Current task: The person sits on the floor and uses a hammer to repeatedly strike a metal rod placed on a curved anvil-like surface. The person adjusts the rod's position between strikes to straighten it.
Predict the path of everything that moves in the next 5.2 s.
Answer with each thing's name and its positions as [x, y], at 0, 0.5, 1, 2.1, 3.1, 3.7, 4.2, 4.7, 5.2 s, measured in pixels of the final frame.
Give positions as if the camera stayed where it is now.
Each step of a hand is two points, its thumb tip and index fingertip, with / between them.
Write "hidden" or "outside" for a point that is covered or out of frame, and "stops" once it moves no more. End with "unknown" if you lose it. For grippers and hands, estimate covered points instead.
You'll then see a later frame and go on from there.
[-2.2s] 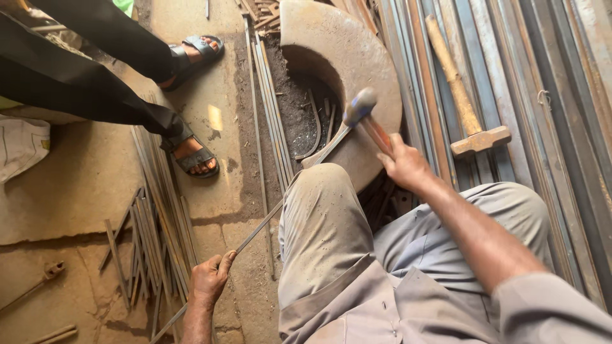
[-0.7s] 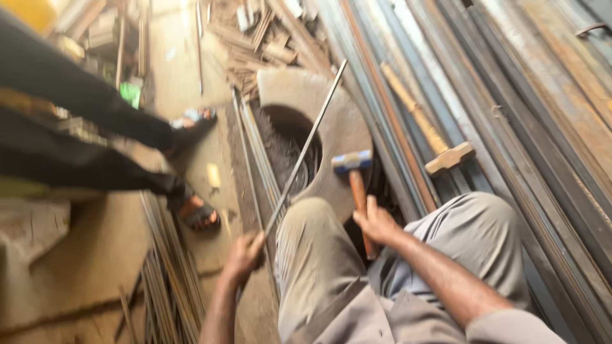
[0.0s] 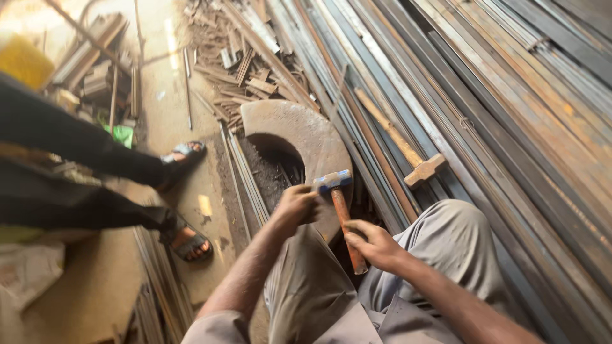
blue-headed hammer with orange handle: [341, 208] [335, 231] [335, 231] [331, 185] [325, 175] [344, 190] [343, 211] [334, 205] [334, 205]
thin square metal rod: [317, 167] [372, 136] [375, 139] [296, 227] [287, 251] [289, 237] [301, 172] [378, 155] [383, 149]
left hand: [316, 192]/[321, 191] [366, 131]/[379, 132] [364, 130]/[379, 131] [265, 307]/[263, 314] [255, 338]/outside [253, 333]/[251, 340] [290, 201]/[288, 203] [370, 149]/[384, 144] [375, 144]/[387, 143]
right hand: [348, 234]/[343, 223] [404, 165]/[379, 174] [400, 161]/[374, 175] [339, 195]/[340, 194] [337, 196]/[341, 180] [341, 213]/[347, 212] [355, 233]/[358, 223] [410, 180]/[384, 185] [415, 170]/[384, 178]

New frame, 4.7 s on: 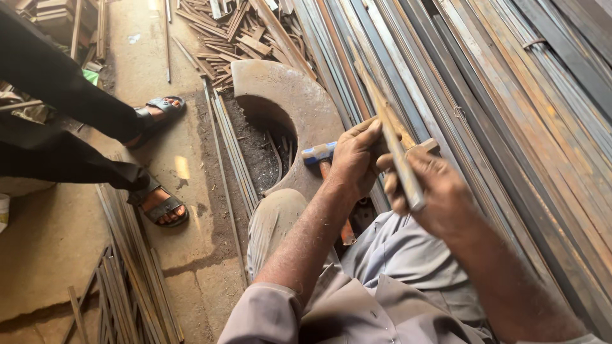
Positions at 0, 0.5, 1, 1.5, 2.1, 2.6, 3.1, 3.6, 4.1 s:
thin square metal rod: [384, 129] [392, 122] [388, 122] [389, 124] [405, 164] [422, 190] [341, 196] [260, 203] [266, 217]
left hand: [376, 122]/[389, 119] [382, 117]/[394, 117] [378, 119]/[391, 122] [379, 116]/[390, 121] [404, 168]/[397, 160] [421, 175]/[416, 172] [337, 202]/[323, 200] [246, 227]/[242, 240] [258, 237]/[257, 249]
right hand: [416, 157]/[388, 159] [425, 146]/[391, 151] [421, 147]/[394, 161] [417, 135]/[402, 134] [407, 159]/[399, 169] [447, 250]/[443, 241] [453, 173]/[448, 166] [324, 198]/[338, 188] [330, 182]/[332, 185]

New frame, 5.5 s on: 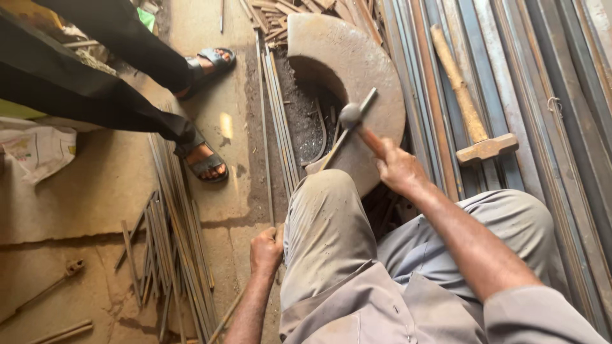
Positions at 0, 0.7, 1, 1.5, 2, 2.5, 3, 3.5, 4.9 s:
blue-headed hammer with orange handle: [370, 140] [386, 118] [374, 134] [403, 121] [393, 110] [401, 116] [398, 119] [393, 137] [441, 238]
thin square metal rod: [296, 205] [289, 210] [284, 219] [270, 243] [271, 242] [270, 241] [269, 243] [274, 244] [468, 85]
left hand: [284, 226]/[278, 238] [277, 242]/[274, 250] [276, 242]/[270, 253] [257, 263]/[247, 278] [257, 263]/[247, 275] [255, 263]/[245, 276] [254, 259]/[255, 275] [258, 257]/[262, 283] [455, 78]/[470, 83]
right hand: [373, 147]/[384, 128] [379, 145]/[391, 126] [367, 157]/[378, 150] [391, 153]/[396, 148] [391, 141]/[400, 131] [392, 149]/[404, 136] [388, 150]/[398, 135] [382, 161]/[396, 155] [508, 125]/[466, 131]

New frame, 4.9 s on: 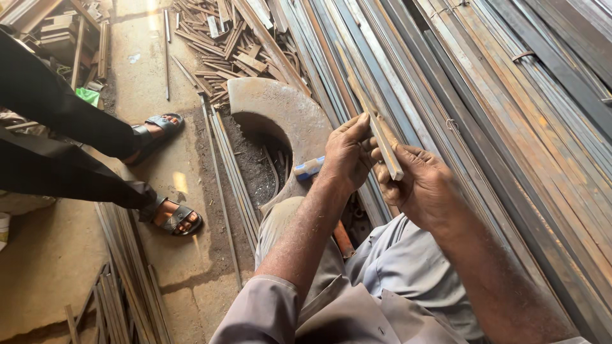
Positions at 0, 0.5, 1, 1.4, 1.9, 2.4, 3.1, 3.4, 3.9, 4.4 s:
blue-headed hammer with orange handle: [335, 225] [335, 225] [335, 225] [317, 200] [300, 180] [313, 167] [326, 198] stops
thin square metal rod: [371, 119] [369, 117] [288, 147] [256, 227] [251, 270] [251, 267] [284, 163] [300, 174] [374, 137] [379, 134]
left hand: [363, 116]/[375, 118] [359, 113]/[374, 111] [279, 182]/[277, 185] [220, 306]/[227, 318] [228, 333]/[237, 343] [227, 338]/outside [254, 238]/[253, 231] [290, 194]/[289, 186] [365, 131]/[382, 135] [370, 127]/[380, 132]
right hand: [403, 145]/[376, 154] [398, 141]/[375, 155] [343, 206]/[339, 206] [323, 216]/[337, 201] [321, 190]/[326, 193] [323, 192]/[332, 181] [332, 227]/[339, 208] [337, 236]/[330, 230] [407, 165]/[374, 176] [410, 161]/[384, 172]

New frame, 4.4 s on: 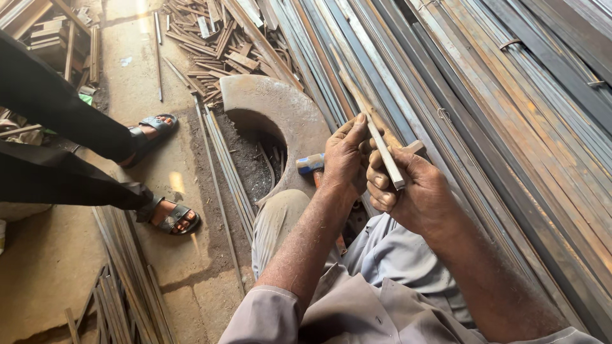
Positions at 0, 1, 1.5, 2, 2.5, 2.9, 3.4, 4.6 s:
thin square metal rod: [369, 122] [234, 326] outside [158, 326] stops
left hand: [360, 116]/[371, 121] outside outside outside [238, 315]/[230, 318] [267, 268]/[264, 271] [267, 278]/[262, 278] [225, 281]/[228, 285]
right hand: [398, 146]/[374, 158] [346, 170]/[347, 164] [343, 169]/[347, 165] [349, 175]/[353, 170] [361, 190]/[365, 181] [358, 194]/[362, 187] [346, 203]/[347, 196] [344, 212]/[347, 206]

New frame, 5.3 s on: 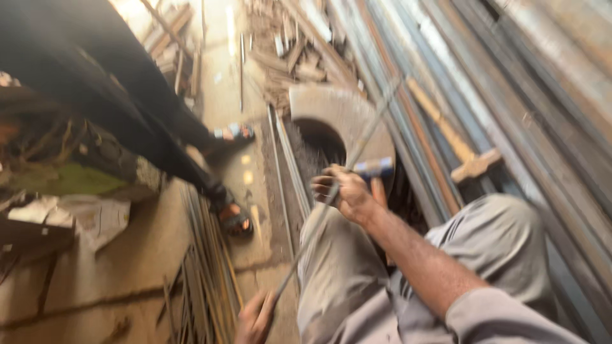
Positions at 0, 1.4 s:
blue-headed hammer with orange handle: [379, 193] [376, 166]
thin square metal rod: [325, 205] [314, 251]
left hand: [271, 291]/[273, 292] outside
right hand: [331, 163]/[323, 168] [370, 186]/[376, 166]

